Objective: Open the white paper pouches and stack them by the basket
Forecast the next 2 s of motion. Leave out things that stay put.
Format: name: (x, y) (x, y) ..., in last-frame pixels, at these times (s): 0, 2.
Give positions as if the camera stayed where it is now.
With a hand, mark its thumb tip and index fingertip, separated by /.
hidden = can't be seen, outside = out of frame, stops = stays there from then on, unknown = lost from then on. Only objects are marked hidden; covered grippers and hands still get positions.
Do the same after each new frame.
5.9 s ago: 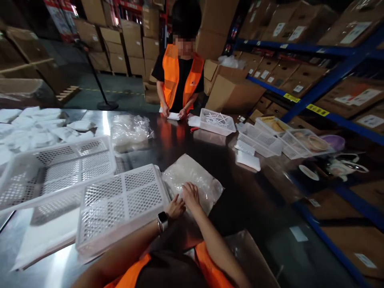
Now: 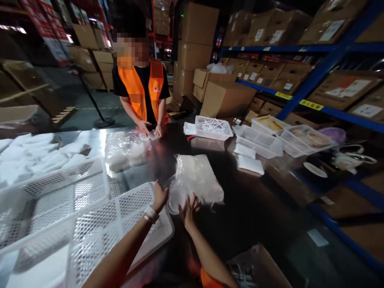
plastic bag of clear lids: (196, 182) (185, 182)
white paper pouch: (36, 266) (82, 251)
left hand: (167, 188)/(162, 178) (50, 239)/(66, 226)
right hand: (179, 202)/(186, 195) (177, 202)/(179, 202)

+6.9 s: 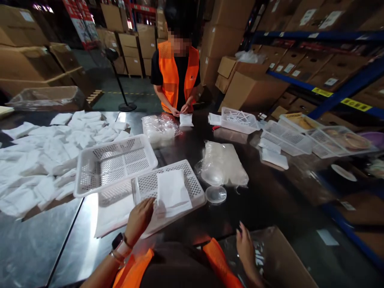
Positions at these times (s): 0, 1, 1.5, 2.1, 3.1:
left hand: (152, 205)/(157, 198) (162, 196)/(168, 196) (160, 184)/(160, 191) (159, 181)/(161, 182) (95, 185)/(98, 181)

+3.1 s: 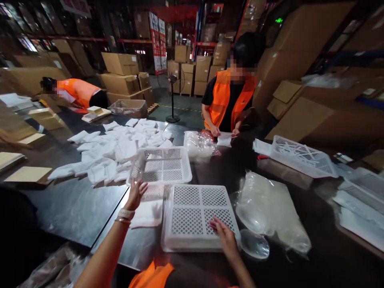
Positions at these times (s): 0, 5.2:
left hand: (141, 181)/(143, 178) (174, 219)/(177, 210)
right hand: (220, 222)/(213, 217) (255, 284)/(262, 271)

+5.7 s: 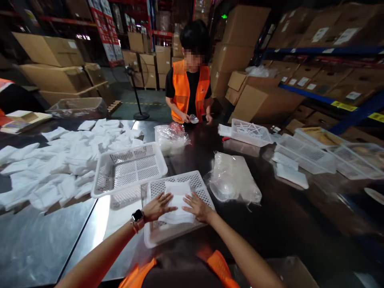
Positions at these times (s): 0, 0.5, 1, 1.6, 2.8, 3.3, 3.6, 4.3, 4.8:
white paper pouch: (178, 202) (179, 191) (179, 194) (179, 193) hidden hidden hidden hidden hidden
white paper pouch: (124, 210) (124, 210) (124, 210) (124, 210) (124, 210) (127, 211) (125, 212) (124, 203) (161, 191)
left hand: (165, 211)/(177, 209) (167, 197)/(168, 202) (165, 192)/(166, 197) (176, 198)/(180, 187) (114, 230)/(124, 219) (122, 222)/(123, 223) (122, 222)/(123, 223) (113, 203)/(114, 203) (162, 204)/(168, 202)
right hand: (194, 212)/(181, 209) (193, 196)/(189, 200) (192, 189)/(191, 197) (182, 195)/(177, 185) (216, 195)/(213, 190) (220, 188)/(221, 187) (222, 185)/(220, 187) (201, 196)/(200, 198) (197, 195)/(195, 194)

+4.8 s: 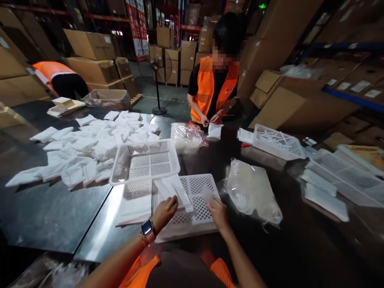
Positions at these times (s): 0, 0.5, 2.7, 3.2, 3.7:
white paper pouch: (173, 194) (172, 200) (185, 192) (191, 196) (191, 199)
clear round lid: (209, 197) (186, 213) hidden hidden hidden
left hand: (171, 205)/(177, 203) (168, 219)/(184, 203) (170, 205)/(172, 209) (172, 214)/(170, 218) (172, 215)/(170, 216)
right hand: (208, 203)/(205, 201) (189, 225)/(183, 222) unknown

